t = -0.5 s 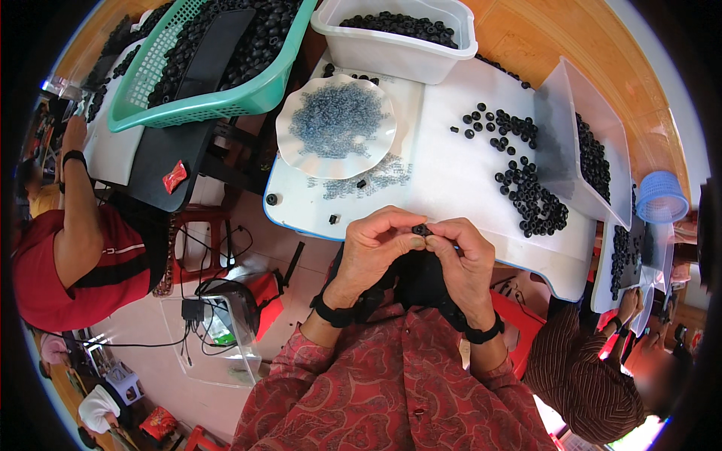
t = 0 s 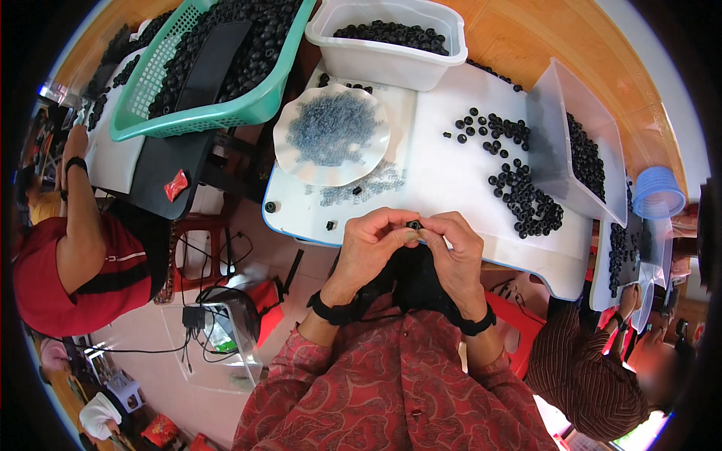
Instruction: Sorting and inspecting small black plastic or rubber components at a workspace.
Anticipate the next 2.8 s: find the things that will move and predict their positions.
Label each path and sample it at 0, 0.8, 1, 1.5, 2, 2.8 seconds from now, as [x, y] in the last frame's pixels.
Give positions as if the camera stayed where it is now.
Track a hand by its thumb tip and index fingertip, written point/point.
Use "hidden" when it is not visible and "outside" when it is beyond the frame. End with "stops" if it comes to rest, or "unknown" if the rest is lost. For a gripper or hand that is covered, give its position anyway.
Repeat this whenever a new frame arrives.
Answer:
left hand: [411, 232]/[417, 216] [421, 217]/[425, 207] [421, 217]/[425, 208] [423, 220]/[428, 208] [422, 219]/[429, 207] [416, 232]/[419, 221]
right hand: [424, 230]/[425, 223] [429, 218]/[431, 214] [430, 219]/[432, 215] [437, 218]/[433, 213] [437, 213]/[437, 205] [413, 212]/[402, 209]

